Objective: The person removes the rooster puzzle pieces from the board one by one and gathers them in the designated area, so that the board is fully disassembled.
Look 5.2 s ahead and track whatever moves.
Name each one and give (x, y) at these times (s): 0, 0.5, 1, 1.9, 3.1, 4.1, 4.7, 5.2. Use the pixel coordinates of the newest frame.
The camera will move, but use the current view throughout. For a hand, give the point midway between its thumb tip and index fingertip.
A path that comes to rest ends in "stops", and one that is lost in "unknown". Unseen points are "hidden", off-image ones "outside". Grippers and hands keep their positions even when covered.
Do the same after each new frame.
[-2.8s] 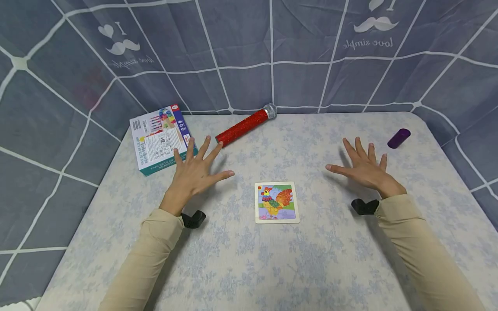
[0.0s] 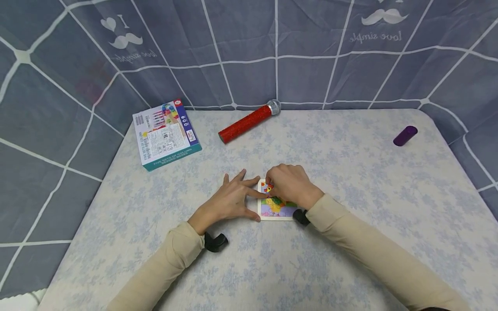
rooster head puzzle piece: (267, 187) (267, 187) (268, 187) (268, 187) (309, 176) (309, 178) hidden hidden
right hand: (266, 190) (266, 191) (266, 190) (267, 185) (309, 173) (302, 172) (273, 189) (273, 189)

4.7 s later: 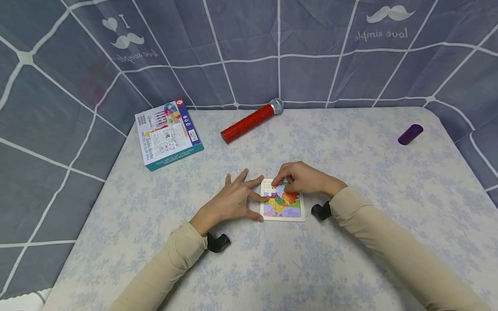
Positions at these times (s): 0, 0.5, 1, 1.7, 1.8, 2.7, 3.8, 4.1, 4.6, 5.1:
light blue sky puzzle piece: (281, 187) (281, 186) (281, 185) (324, 177) (328, 177) (326, 177) hidden hidden hidden hidden
right hand: (276, 189) (276, 189) (276, 185) (320, 179) (324, 179) (323, 178) (287, 186) (289, 185) (286, 186) (284, 185)

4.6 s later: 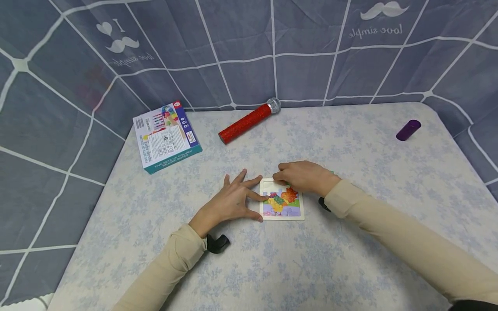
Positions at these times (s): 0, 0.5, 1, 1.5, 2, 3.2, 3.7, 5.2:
green and red tail-tip puzzle piece: (292, 189) (292, 188) (293, 186) (299, 183) (345, 176) (346, 177) hidden (346, 176)
right hand: (284, 185) (283, 184) (288, 186) (298, 177) (341, 169) (341, 171) (315, 173) (270, 201)

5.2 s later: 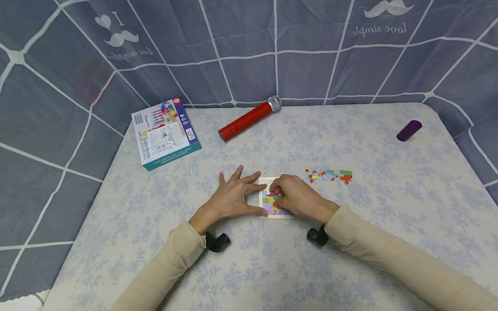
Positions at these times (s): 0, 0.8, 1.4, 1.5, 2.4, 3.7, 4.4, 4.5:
blue, green and yellow rooster chest puzzle piece: (269, 198) (270, 197) (271, 196) (273, 194) (311, 190) stops
right hand: (270, 199) (270, 199) (273, 193) (277, 191) (313, 188) (304, 187) (283, 197) (283, 198)

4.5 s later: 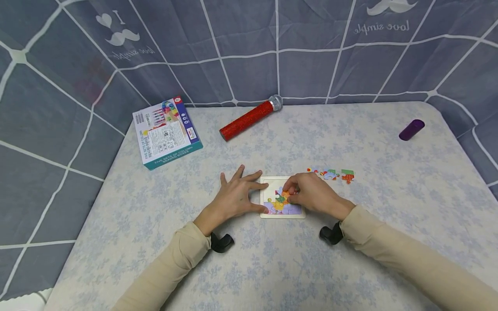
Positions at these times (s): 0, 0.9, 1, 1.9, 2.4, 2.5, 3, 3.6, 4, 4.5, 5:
green and orange rooster body puzzle piece: (282, 197) (283, 194) (286, 192) (332, 192) (331, 191) (331, 191) (331, 192) hidden hidden hidden hidden
right hand: (285, 197) (285, 192) (287, 191) (334, 187) (333, 186) (332, 186) (333, 186) (299, 196) (296, 198) (297, 199) (298, 194)

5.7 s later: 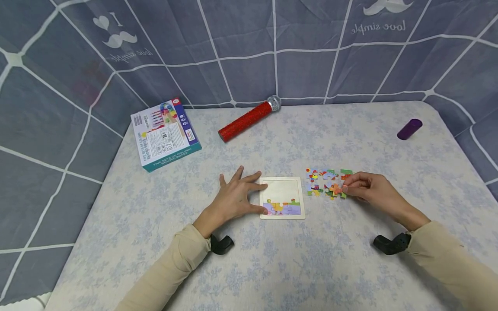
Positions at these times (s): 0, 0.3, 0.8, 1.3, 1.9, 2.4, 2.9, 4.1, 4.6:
right hand: (342, 187) (352, 188) (349, 186) (349, 188) (334, 187) (290, 198) (272, 207) (272, 208) (278, 201)

